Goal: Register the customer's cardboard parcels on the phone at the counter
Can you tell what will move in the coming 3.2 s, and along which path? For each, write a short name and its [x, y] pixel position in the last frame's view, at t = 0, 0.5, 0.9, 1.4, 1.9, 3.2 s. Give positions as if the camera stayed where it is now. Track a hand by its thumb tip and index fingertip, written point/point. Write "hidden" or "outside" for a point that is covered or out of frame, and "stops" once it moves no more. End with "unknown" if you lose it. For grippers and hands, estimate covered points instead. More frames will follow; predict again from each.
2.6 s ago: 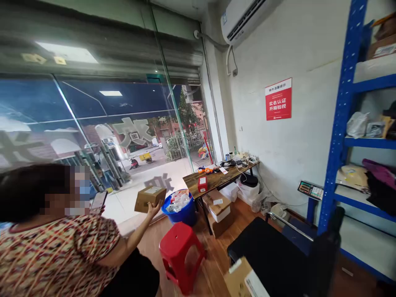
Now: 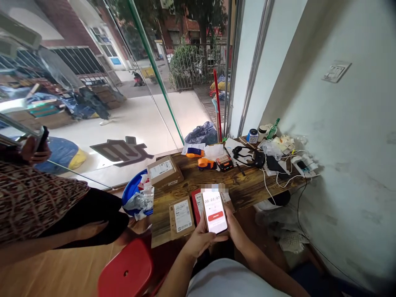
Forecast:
smartphone: [215, 211] [200, 231] [196, 240] [190, 249] [198, 257] [281, 202]
small flat cardboard parcel with printed lettering: [226, 199] [226, 199] [226, 199] [226, 199] [226, 199] [233, 183]
left hand: [216, 239]/[208, 204] [188, 250]/[194, 220] [183, 259]/[189, 226] [178, 270]/[186, 233] unknown

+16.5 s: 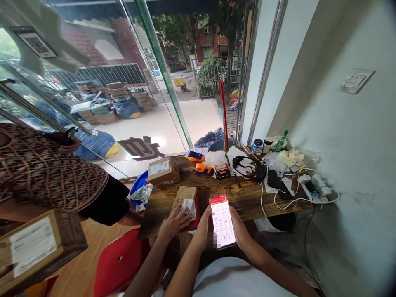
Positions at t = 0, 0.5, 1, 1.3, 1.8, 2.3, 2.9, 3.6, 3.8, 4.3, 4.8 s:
left hand: [191, 218]/[193, 212] [213, 235]/[213, 212] [212, 232]/[209, 209] [213, 230]/[209, 209] [214, 225]/[213, 209] [210, 226]/[210, 209] [209, 228]/[211, 210] [208, 227]/[210, 210] stops
right hand: [230, 208]/[223, 208] [222, 225]/[218, 210] [220, 236]/[217, 209] [220, 223]/[216, 208] [223, 206]/[220, 207] [231, 232]/[226, 210] [231, 237]/[226, 214] [232, 238]/[223, 224] [231, 236]/[223, 219] [233, 241]/[220, 223] [233, 228]/[223, 206]

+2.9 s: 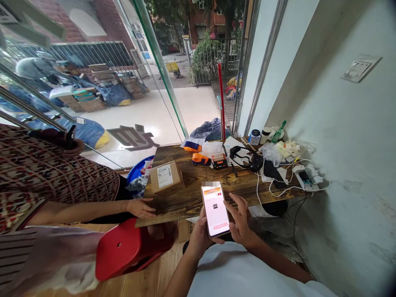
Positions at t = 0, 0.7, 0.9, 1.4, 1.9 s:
right hand: [230, 223]/[224, 203] [229, 224]/[221, 211] [229, 222]/[222, 207] [231, 227]/[219, 211] [231, 215]/[221, 195]

